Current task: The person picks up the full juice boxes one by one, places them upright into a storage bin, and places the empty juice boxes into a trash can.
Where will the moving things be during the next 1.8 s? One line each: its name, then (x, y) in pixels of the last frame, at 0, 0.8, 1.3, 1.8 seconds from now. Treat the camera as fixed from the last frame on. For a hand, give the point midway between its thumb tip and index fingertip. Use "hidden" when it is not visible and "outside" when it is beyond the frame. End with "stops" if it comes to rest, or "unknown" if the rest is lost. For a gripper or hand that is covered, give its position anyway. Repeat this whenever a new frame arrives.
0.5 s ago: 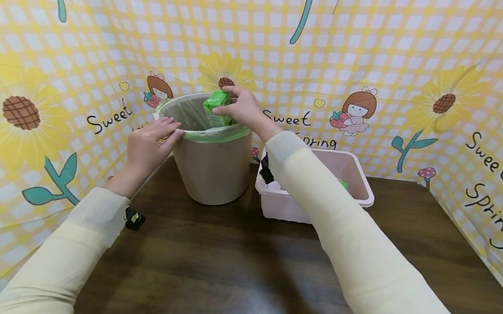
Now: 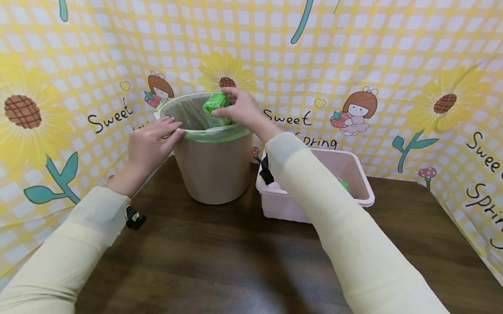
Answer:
right hand: (208, 101) (221, 101) (250, 112) (277, 123)

